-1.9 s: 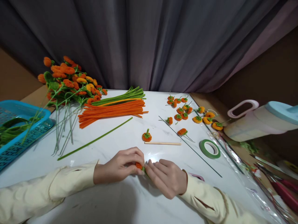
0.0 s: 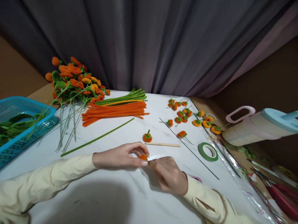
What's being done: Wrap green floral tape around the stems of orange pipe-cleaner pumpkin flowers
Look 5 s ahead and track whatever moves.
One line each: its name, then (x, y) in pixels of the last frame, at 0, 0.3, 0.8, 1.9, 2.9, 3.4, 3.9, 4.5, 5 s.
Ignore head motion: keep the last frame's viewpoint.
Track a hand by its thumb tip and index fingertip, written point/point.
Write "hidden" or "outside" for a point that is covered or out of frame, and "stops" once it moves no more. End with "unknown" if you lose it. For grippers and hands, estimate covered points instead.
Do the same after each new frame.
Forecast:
orange pipe-cleaner flower with green stem: (144, 158) (139, 162) (136, 168) (142, 158) (142, 155) (143, 162) (142, 154) (142, 158) (137, 152)
green floral tape roll: hidden (158, 180) (157, 181) (162, 180) (160, 175) (159, 175) (159, 176) (158, 176) (156, 170)
left hand: (148, 165)/(149, 157) (141, 169)/(143, 166) (143, 165)/(143, 165) (143, 164)/(148, 155) (142, 158)/(147, 157) (143, 165)/(148, 168) (142, 160)/(143, 151) (141, 163)/(146, 158) (140, 157)/(145, 149)
right hand: (156, 168)/(147, 169) (148, 164)/(147, 170) (147, 167)/(145, 171) (148, 159)/(149, 163) (151, 152)/(148, 156) (148, 154)/(148, 159) (149, 154)/(148, 145) (147, 155)/(149, 161) (152, 150)/(152, 154)

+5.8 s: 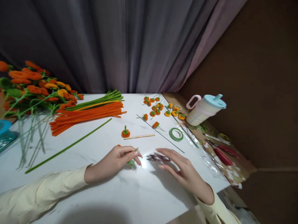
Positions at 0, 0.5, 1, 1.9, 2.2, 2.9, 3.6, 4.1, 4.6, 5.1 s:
green floral tape roll: (131, 163) (127, 185) (130, 187) (127, 192) (127, 193) (126, 193) (125, 192) stops
pink thread snips: (158, 158) (170, 161) (163, 194) (154, 192) (153, 192) (154, 192) (155, 195) outside outside outside
left hand: (138, 152)/(140, 165) (153, 170)/(148, 179) (154, 171)/(146, 173) (153, 172)/(153, 167) (153, 172)/(153, 167) (153, 172)/(154, 166) (153, 172)/(155, 164) (151, 172)/(153, 164) (151, 171)/(153, 162) (151, 171)/(152, 160)
right hand: (161, 166)/(155, 150) (178, 169)/(169, 162) (161, 198)/(148, 204) (155, 182)/(140, 197) (155, 180)/(146, 207) (155, 180)/(140, 193) (155, 187)/(138, 197) outside outside outside

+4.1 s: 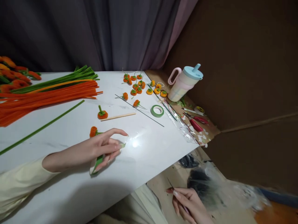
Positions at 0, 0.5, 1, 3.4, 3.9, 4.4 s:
pink thread snips: (179, 199) (170, 194) (169, 191) hidden hidden (145, 177)
right hand: (172, 186)/(167, 198) (166, 182)/(158, 195) (164, 179)/(158, 189) unknown

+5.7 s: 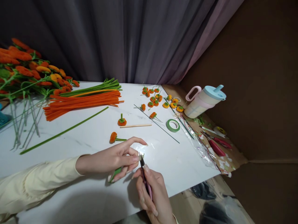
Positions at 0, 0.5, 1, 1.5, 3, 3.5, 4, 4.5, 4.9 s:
pink thread snips: (146, 178) (146, 178) (146, 179) (155, 173) (148, 180) (147, 178) (147, 177) (163, 170) (207, 141)
left hand: (143, 156)/(148, 148) (143, 156)/(148, 148) (144, 156)/(148, 148) (142, 153)/(147, 145) (143, 155)/(148, 145) (144, 156)/(148, 145) (144, 156)/(148, 147) (143, 155)/(148, 147) (142, 151)/(144, 142)
right hand: (145, 165)/(133, 177) (146, 165)/(133, 178) (146, 166)/(132, 178) (155, 162)/(142, 171) (145, 168)/(135, 181) (144, 167)/(133, 178) (145, 165)/(134, 178) (164, 159)/(152, 168) (210, 145)/(212, 141)

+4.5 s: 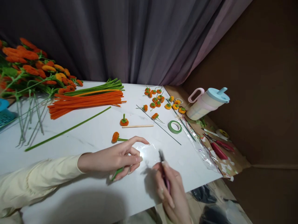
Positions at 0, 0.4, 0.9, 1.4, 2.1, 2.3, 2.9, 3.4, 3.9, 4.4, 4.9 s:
orange pipe-cleaner flower with green stem: (116, 137) (116, 137) hidden hidden (112, 135) (114, 136) (113, 129) (115, 131) (115, 132) (115, 132) (114, 130)
green floral tape roll: (116, 174) (118, 169) (114, 160) (120, 150) (130, 145) (127, 148) (128, 147) (126, 144) (126, 145) (125, 146) (124, 148)
pink thread snips: (164, 172) (209, 144) (210, 150) (206, 149) stops
left hand: (145, 156)/(150, 148) (144, 152)/(146, 143) (139, 139)/(140, 134) (122, 125)/(127, 122) (116, 139)/(123, 126) (112, 141)/(118, 136) (112, 133)/(114, 127) (114, 135)/(116, 129) (113, 135)/(118, 127) stops
right hand: (165, 161)/(153, 169) (212, 148)/(214, 144) (211, 142)/(209, 141) (113, 151)/(116, 139) (119, 132)/(124, 143) (116, 136)/(121, 148) (117, 127)/(117, 138) (117, 125)/(120, 132) stops

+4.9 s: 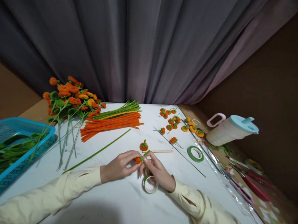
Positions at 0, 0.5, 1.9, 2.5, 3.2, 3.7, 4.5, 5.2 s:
orange pipe-cleaner flower with green stem: (138, 159) (138, 158) (136, 172) (137, 163) (137, 162) (139, 165) (139, 167) (138, 165)
left hand: (139, 163)/(143, 158) (142, 163)/(141, 159) (141, 166)/(137, 171) (141, 166)/(140, 165) (136, 167)/(140, 160) (136, 167)/(143, 163) stops
right hand: (143, 157)/(143, 161) (143, 160)/(143, 162) (149, 174)/(141, 169) (143, 166)/(143, 163) (142, 164)/(143, 167) (142, 160)/(143, 165) (142, 163)/(143, 164) (142, 164)/(145, 164)

